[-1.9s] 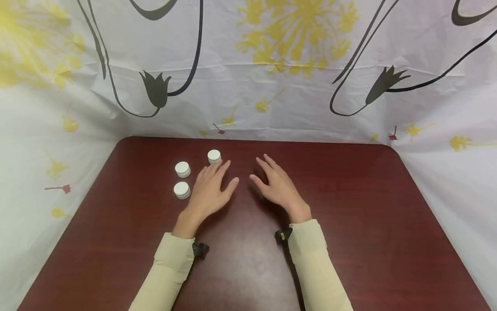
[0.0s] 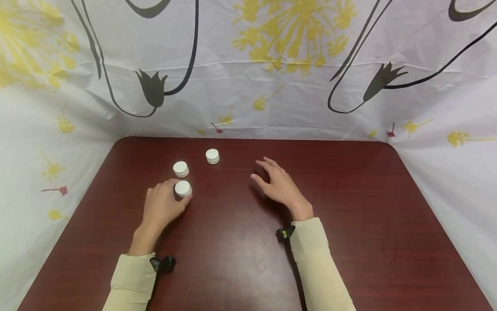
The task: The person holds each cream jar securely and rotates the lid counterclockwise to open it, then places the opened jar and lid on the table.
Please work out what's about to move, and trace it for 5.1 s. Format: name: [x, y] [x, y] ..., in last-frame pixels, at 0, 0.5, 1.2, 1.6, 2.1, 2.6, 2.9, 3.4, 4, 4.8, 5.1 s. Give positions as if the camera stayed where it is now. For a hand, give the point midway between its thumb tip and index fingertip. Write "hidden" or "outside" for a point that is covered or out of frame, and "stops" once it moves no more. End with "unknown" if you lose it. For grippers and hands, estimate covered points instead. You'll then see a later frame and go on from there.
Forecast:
small white cream jar: [182, 191] [201, 182] [228, 174] [235, 176] [240, 178] stops
white round jar lid: [182, 187] [203, 178] [233, 171] [239, 172] [245, 176] stops
left hand: [189, 189] [208, 181] [236, 174] [242, 176] [249, 179] stops
right hand: [258, 169] [255, 172] [255, 166] [255, 162] [249, 171] [248, 174] [247, 175] [247, 179] [245, 177] stops

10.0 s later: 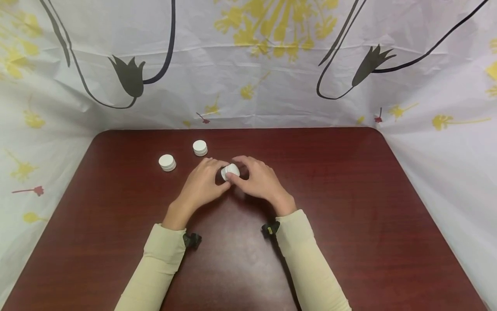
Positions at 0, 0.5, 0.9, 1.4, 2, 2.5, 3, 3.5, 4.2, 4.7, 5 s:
white round jar lid: [233, 170] [233, 170] [233, 170] [243, 171] [245, 180] stops
small white cream jar: [167, 162] [167, 162] [167, 162] [167, 162] [167, 162] [167, 162] [167, 162] [167, 163] [168, 163] [187, 162] [202, 158]
left hand: [234, 174] [234, 174] [232, 175] [232, 179] [235, 182] [234, 183] [235, 180] [196, 158] [174, 164] [193, 162] [207, 159]
right hand: [234, 167] [234, 170] [235, 169] [245, 171] [248, 182] [249, 184] [246, 181] [236, 168] [231, 164] [234, 163] [239, 163]

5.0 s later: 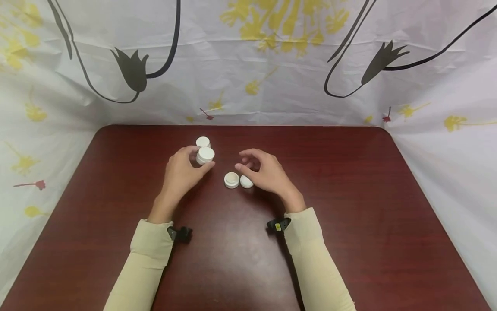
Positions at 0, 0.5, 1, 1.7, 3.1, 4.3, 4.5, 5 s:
small white cream jar: [205, 155] [227, 154] [230, 158] [237, 162] [237, 166] stops
left hand: [210, 157] [233, 155] [237, 160] [242, 165] stops

